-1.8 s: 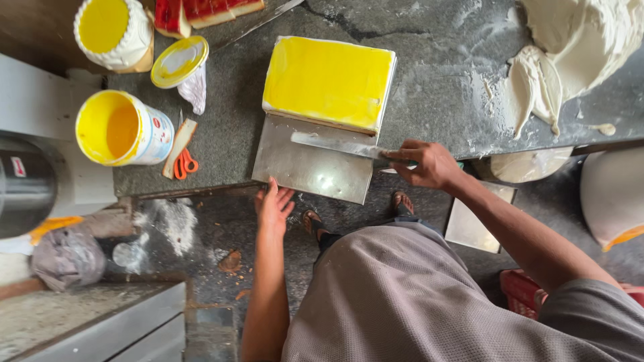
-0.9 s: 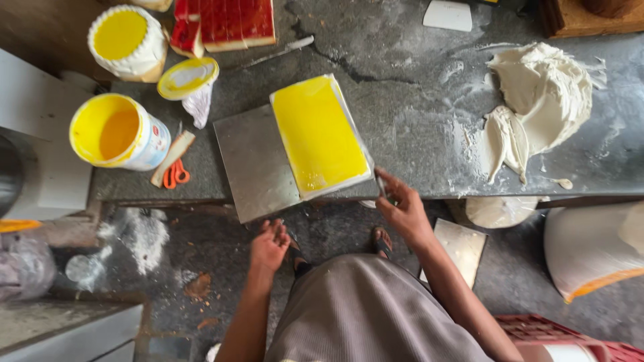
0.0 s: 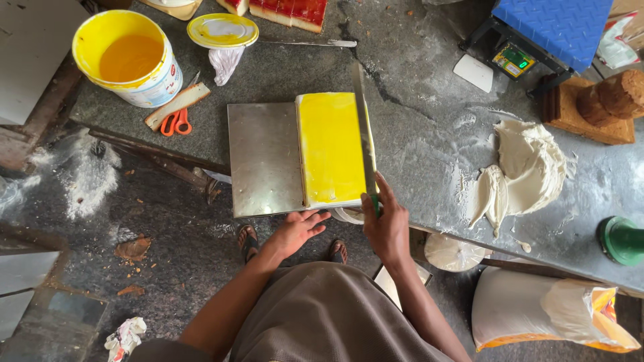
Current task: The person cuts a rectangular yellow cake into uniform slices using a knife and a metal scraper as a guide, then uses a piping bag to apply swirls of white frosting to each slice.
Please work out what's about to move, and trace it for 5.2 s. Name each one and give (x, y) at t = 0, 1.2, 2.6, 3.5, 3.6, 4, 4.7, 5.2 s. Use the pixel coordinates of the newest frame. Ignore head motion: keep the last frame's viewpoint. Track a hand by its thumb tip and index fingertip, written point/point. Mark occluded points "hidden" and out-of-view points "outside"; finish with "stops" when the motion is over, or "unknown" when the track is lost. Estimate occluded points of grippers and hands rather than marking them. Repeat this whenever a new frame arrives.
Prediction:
long knife with green handle: (365, 139) (348, 139) (347, 145) (347, 147) (346, 148) (351, 155) (351, 165) (352, 178)
left hand: (316, 218)/(321, 211) (323, 214)/(325, 210) (327, 214)/(326, 207) (331, 215)/(329, 208) (332, 215)/(329, 208) (332, 215)/(330, 207) (334, 215)/(328, 199) (335, 213)/(329, 199)
right hand: (367, 197)/(380, 173) (351, 185)/(358, 162) (348, 182)/(352, 160) (352, 188)/(354, 165) (352, 189)/(354, 166) (353, 193)/(358, 176) (352, 191)/(357, 195) (354, 203)/(358, 203)

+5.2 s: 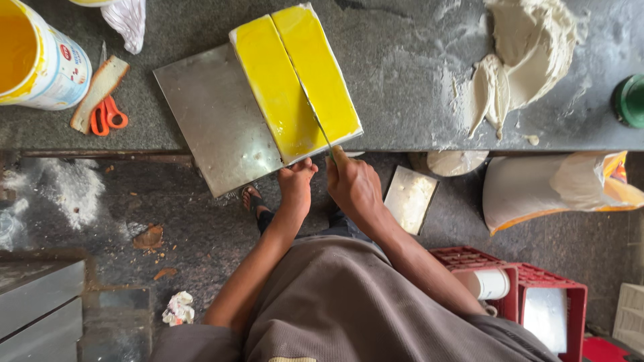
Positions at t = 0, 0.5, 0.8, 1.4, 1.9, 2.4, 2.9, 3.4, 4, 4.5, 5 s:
long knife with green handle: (321, 128) (323, 132) (325, 133) (337, 171) (379, 209) (388, 140) (385, 121) (357, 66) (265, 72) (256, 56) (319, 45)
flat steel tray: (221, 117) (222, 113) (223, 110) (219, 115) (215, 118) (208, 127) (274, 156) (301, 152) stops
rectangular yellow cake: (296, 83) (296, 83) (296, 83) (296, 83) (289, 81) (285, 98) (258, 69) (301, 68) stops
left hand: (312, 163)/(303, 148) (312, 166)/(299, 149) (312, 164)/(300, 150) (312, 165)/(301, 154) (226, 174)/(234, 170) (183, 146)/(168, 138) (290, 196)/(280, 198) (233, 127)/(164, 89) (246, 127)/(205, 83) (256, 130)/(217, 85) (306, 121)/(282, 75)
right hand: (329, 159)/(334, 156) (329, 164)/(333, 154) (329, 163)/(334, 151) (349, 212)/(354, 195) (393, 264)/(400, 247) (395, 193)/(405, 179) (395, 171)/(401, 156) (351, 152)/(360, 134) (266, 150)/(284, 135) (261, 125)/(278, 116) (321, 115)/(334, 106)

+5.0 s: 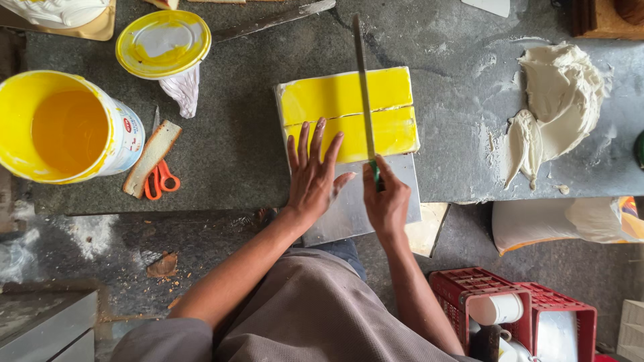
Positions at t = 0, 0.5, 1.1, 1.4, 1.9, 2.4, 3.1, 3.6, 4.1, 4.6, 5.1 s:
long knife with green handle: (366, 103) (357, 102) (354, 103) (354, 103) (353, 101) (353, 101) (357, 126) (356, 140) (361, 160) (354, 171) (356, 179)
left hand: (353, 173)/(337, 136) (351, 171)/(336, 127) (348, 169)/(334, 124) (350, 168)/(333, 122) (348, 170)/(332, 122) (350, 168)/(326, 121) (350, 163)/(330, 113) (348, 159)/(331, 109) (347, 158)/(331, 110) (344, 159)/(333, 112) (337, 156)/(334, 110)
right hand: (368, 168)/(378, 158) (362, 163)/(369, 153) (359, 165)/(366, 153) (359, 164)/(366, 152) (358, 164)/(366, 153) (359, 163)/(366, 152) (360, 183)/(366, 170) (361, 193)/(366, 181) (364, 204)/(369, 190) (356, 211)/(363, 196) (357, 218)/(363, 203)

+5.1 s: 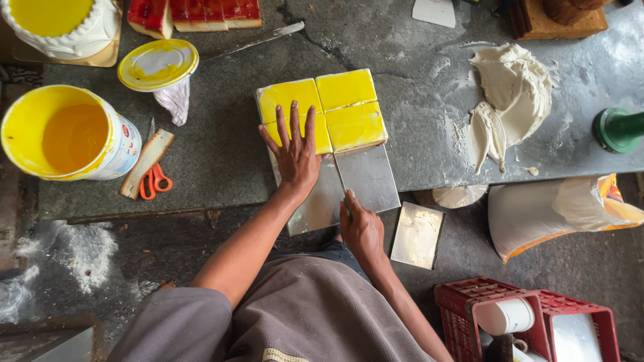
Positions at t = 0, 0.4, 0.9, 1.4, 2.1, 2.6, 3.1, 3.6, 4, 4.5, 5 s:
long knife with green handle: (338, 169) (338, 174) (353, 215) (403, 167) (321, 113) (291, 113) (286, 114) (285, 118) (288, 128) (285, 132) (295, 174)
left hand: (320, 155)/(310, 109) (320, 156)/(312, 112) (319, 158)/(312, 114) (291, 161)/(278, 119) (287, 161)/(251, 121) (290, 160)/(250, 117) (287, 159)/(249, 116) (288, 160)/(251, 118) (292, 158)/(246, 117) (288, 157)/(246, 120) (276, 158)/(249, 118)
right hand: (343, 205)/(348, 192) (342, 208)/(347, 194) (364, 265)/(369, 245) (400, 227)/(411, 214) (328, 172)/(338, 162) (298, 163)/(308, 154) (294, 167)/(304, 156) (293, 168)/(301, 157) (296, 179)/(303, 169) (294, 184)/(302, 174) (298, 207)/(307, 194)

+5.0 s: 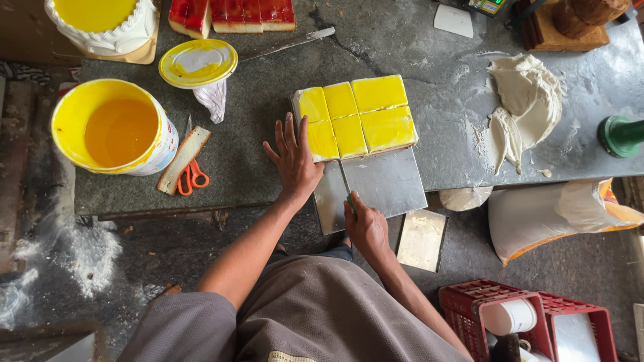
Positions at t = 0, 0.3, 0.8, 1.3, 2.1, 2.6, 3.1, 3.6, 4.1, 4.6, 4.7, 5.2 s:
long knife with green handle: (343, 173) (348, 194) (373, 220) (426, 176) (382, 122) (381, 123) (384, 118) (382, 122) (382, 123) (382, 128) (384, 129) (389, 151)
left hand: (321, 158)/(304, 118) (329, 160)/(304, 118) (336, 170)/(314, 122) (336, 168)/(325, 130) (366, 163)/(361, 117) (368, 162)/(357, 117) (371, 161)/(354, 117) (369, 160)/(356, 115) (372, 161)/(364, 112) (370, 162)/(360, 113) stops
right hand: (346, 204)/(353, 193) (357, 235)/(359, 224) (388, 276)/(395, 263) (424, 217)/(431, 210) (386, 169)/(390, 160) (387, 169)/(392, 160) (388, 168)/(394, 161) (386, 169)/(391, 162) (387, 168)/(391, 160) (390, 173)/(393, 162) (391, 175)/(393, 166) (396, 185)/(397, 176)

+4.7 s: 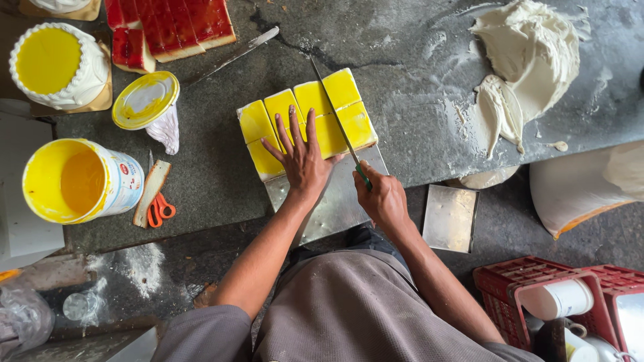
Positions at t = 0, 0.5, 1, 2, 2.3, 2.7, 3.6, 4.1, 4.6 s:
long knife with green handle: (341, 125) (349, 149) (359, 174) (412, 230) (405, 146) (335, 117) (328, 112) (333, 132) (344, 157)
right hand: (356, 176)/(361, 163) (360, 187)/(365, 175) (373, 211)/(376, 198) (414, 272)/(425, 253) (407, 204)/(415, 188) (348, 169)/(353, 153) (341, 162)/(347, 146) (347, 175)/(350, 159) (357, 193)/(360, 178)

